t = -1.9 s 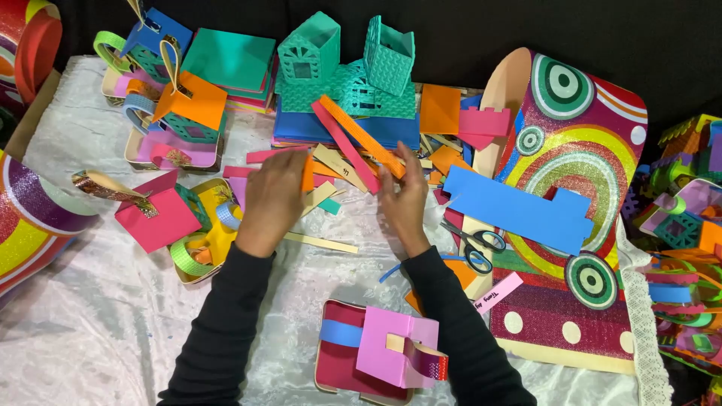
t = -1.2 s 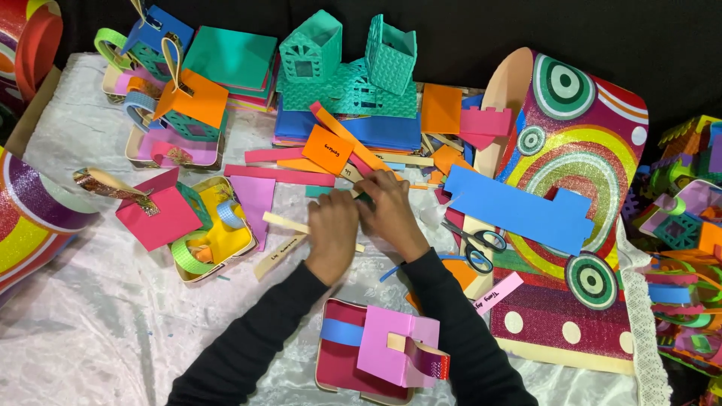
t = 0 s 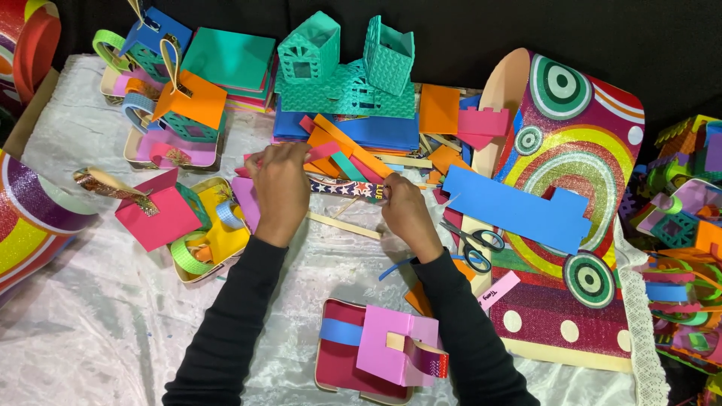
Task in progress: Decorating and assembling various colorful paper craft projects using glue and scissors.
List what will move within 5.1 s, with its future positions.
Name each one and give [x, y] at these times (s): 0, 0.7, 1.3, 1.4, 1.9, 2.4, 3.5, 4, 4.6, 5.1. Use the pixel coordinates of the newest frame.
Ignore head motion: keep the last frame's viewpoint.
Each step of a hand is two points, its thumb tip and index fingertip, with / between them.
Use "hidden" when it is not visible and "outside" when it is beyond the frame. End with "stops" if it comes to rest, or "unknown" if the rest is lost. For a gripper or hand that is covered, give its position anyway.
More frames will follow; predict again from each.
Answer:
large notched blue foam piece: [517, 209] [496, 204] [564, 209] [544, 214] [531, 250] [552, 262] stops
light pink strip with handwriting: [495, 292] [495, 292] [495, 292] [495, 292] [495, 292] [480, 305] [451, 251] [344, 170] [330, 165] [325, 167]
short orange strip with handwriting: hidden hidden hidden hidden hidden hidden hidden [471, 274] [460, 284] [461, 297]
short plain orange foam strip: hidden hidden hidden hidden hidden hidden hidden [477, 285] [465, 294] [461, 300]
thin blue foam strip: [393, 270] [393, 270] [393, 270] [393, 270] [393, 270] [393, 270] hidden [428, 233] [414, 239] [414, 239]
wide orange foam offcut: [451, 276] [451, 276] [451, 276] [451, 276] [451, 276] [451, 276] [451, 276] [452, 250] [425, 252] [425, 252]
star-patterned strip with cream back: [344, 188] [359, 202] [313, 194] stops
long coral-pink foam strip: [288, 161] [285, 180] [294, 179] stops
left hand: [305, 154]/[310, 152] [334, 194]/[341, 190] [373, 222]/[369, 224] [370, 221]/[368, 224] [373, 217]/[373, 221] [377, 218]/[376, 221] [432, 273]/[429, 278] [356, 168]/[364, 168] [337, 163]/[339, 156] [333, 164]/[328, 156]
right hand: [388, 194]/[384, 190] [497, 187]/[482, 184] [549, 207]/[550, 189] [541, 219]/[532, 205] [496, 195]/[486, 184] [500, 300]/[507, 269] [466, 269]/[474, 244] [491, 280]/[500, 266] [474, 292]/[459, 277] [474, 296]/[466, 287]

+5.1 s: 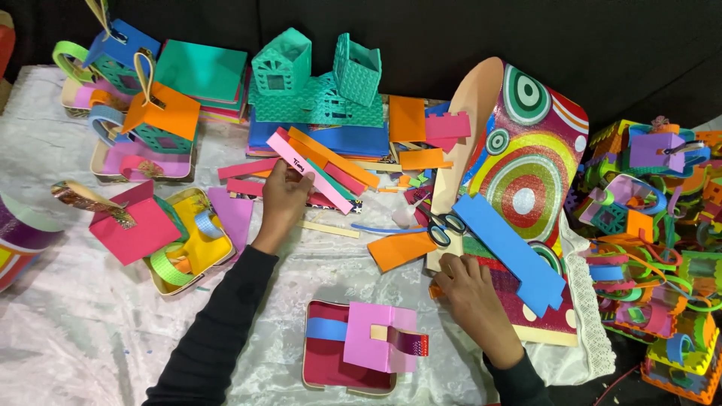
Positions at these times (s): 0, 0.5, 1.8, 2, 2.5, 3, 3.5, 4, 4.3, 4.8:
light pink strip with handwriting: [309, 173] [299, 172] [265, 221] stops
short orange strip with handwriting: [435, 290] [444, 288] [348, 174] [366, 200] [387, 217] [390, 228] [422, 217] [423, 215] [415, 209] hidden
short plain orange foam strip: [435, 293] [444, 289] [377, 210] [378, 224] [388, 224] [390, 231] [422, 221] [423, 218] [416, 213] [402, 206]
left hand: [311, 171]/[306, 164] [297, 172]/[292, 172] [342, 186]/[354, 192] [348, 201]/[356, 215] [367, 221]/[383, 232] [370, 236]/[387, 247] [380, 244]/[396, 219] [379, 230]/[386, 212] [372, 213]/[372, 191] [365, 197]/[366, 186]
right hand: [447, 288]/[439, 280] [440, 295]/[435, 289] [408, 224]/[413, 220] [411, 221]/[414, 212] [421, 214]/[423, 204] [421, 216]/[424, 203] [463, 209]/[468, 198] [464, 215]/[470, 208] [456, 217]/[463, 211] [439, 217]/[442, 207]

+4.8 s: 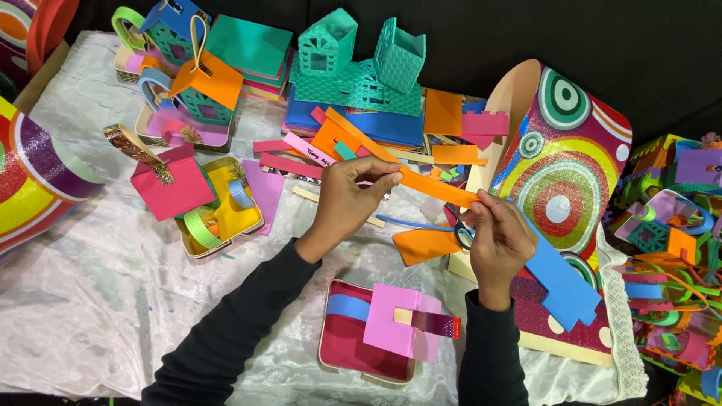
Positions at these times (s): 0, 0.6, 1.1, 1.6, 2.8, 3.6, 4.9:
short orange strip with handwriting: hidden hidden hidden hidden [385, 192] [394, 184] [352, 170]
short plain orange foam strip: [438, 188] [435, 189] [438, 195] [440, 199] [387, 196] [409, 170] [398, 207]
left hand: [399, 176]/[402, 164] [395, 181]/[400, 164] [402, 181]/[406, 173] [410, 198]/[417, 185] [370, 178]/[375, 179] [375, 186]/[388, 144] [391, 197]/[404, 199]
right hand: [476, 203]/[480, 192] [462, 205]/[473, 186] [460, 210]/[470, 191] [466, 209]/[475, 190] [408, 200]/[397, 210] [440, 197]/[427, 190] [488, 201]/[477, 198]

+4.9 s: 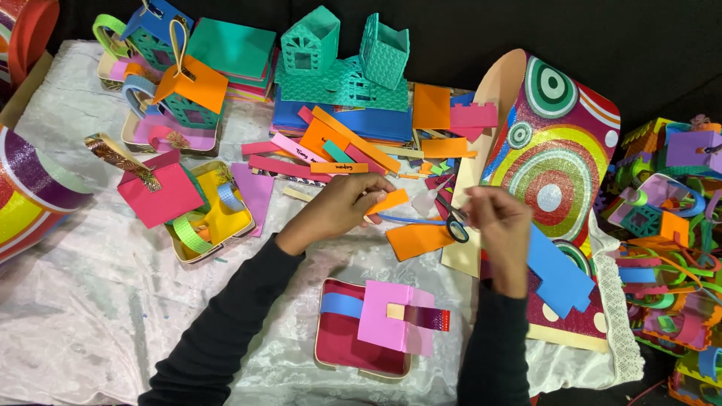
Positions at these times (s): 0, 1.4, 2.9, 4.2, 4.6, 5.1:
black-handled scissors: [455, 219] outside [477, 281] [470, 269] stops
short plain orange foam strip: [387, 203] [460, 384] outside [353, 344] [369, 355] [367, 384]
left hand: [379, 193]/[392, 195] [476, 384]/[475, 391] outside [342, 361]/[361, 339] [366, 368]/[382, 339] [369, 393]/[369, 383]
right hand: [476, 193]/[465, 191] outside [473, 296]/[483, 293] [410, 356]/[428, 356] [385, 363]/[384, 340] [375, 394]/[370, 363]

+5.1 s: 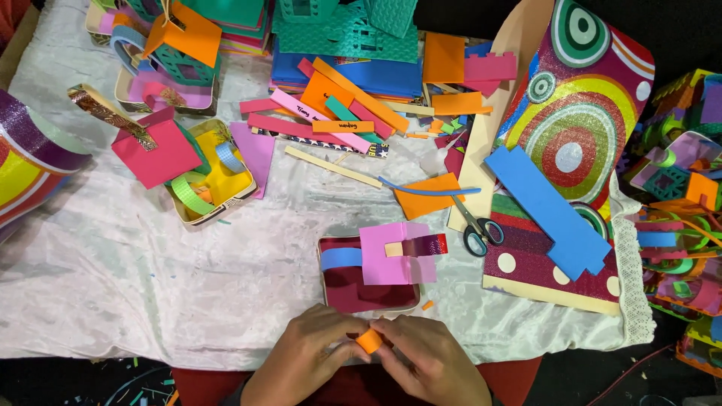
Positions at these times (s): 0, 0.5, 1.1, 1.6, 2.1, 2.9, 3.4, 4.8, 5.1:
short plain orange foam strip: [369, 339] [376, 362] [391, 347] [405, 348] [408, 352] [409, 353] [409, 353] [414, 368] [415, 368]
white glue bottle: hidden hidden [508, 272] [548, 376] [545, 382] [540, 384] [542, 391] [539, 391] [537, 389]
left hand: [370, 348]/[371, 339] [387, 382]/[371, 363] [395, 359]/[394, 335] [410, 356]/[409, 336] [411, 357]/[415, 339] [407, 359]/[417, 340] [405, 356]/[418, 338] [411, 361]/[427, 354] [412, 362]/[428, 355]
right hand: [377, 349]/[371, 319] [477, 222]/[471, 225] [482, 286]/[492, 252] [568, 370]/[536, 356] [558, 371]/[532, 354] [553, 371]/[528, 356] [552, 379]/[525, 364] [549, 377]/[520, 366] [546, 367]/[520, 358]

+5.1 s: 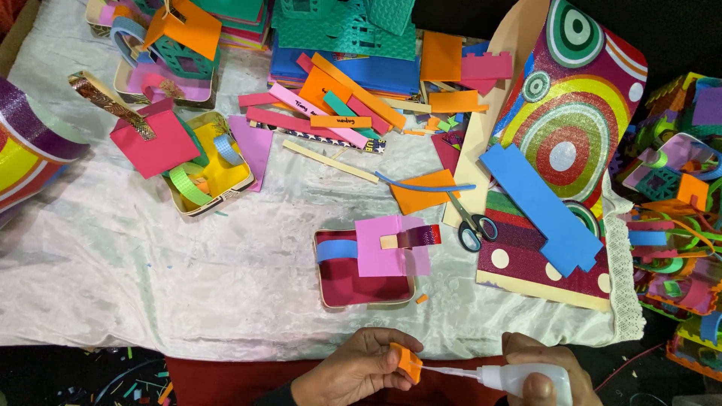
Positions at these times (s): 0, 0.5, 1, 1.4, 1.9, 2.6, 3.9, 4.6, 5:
white glue bottle: [523, 381] [534, 378] [536, 375] [534, 371] [533, 374] [528, 379] [532, 386] [523, 388] [525, 390]
right hand: [532, 360]/[509, 352] [543, 368]/[517, 348] [558, 372]/[519, 358] [542, 360]/[516, 351] [536, 362]/[517, 350] [511, 361]/[524, 379] [532, 380]/[511, 364] [525, 383]/[504, 366] [522, 386]/[502, 369]

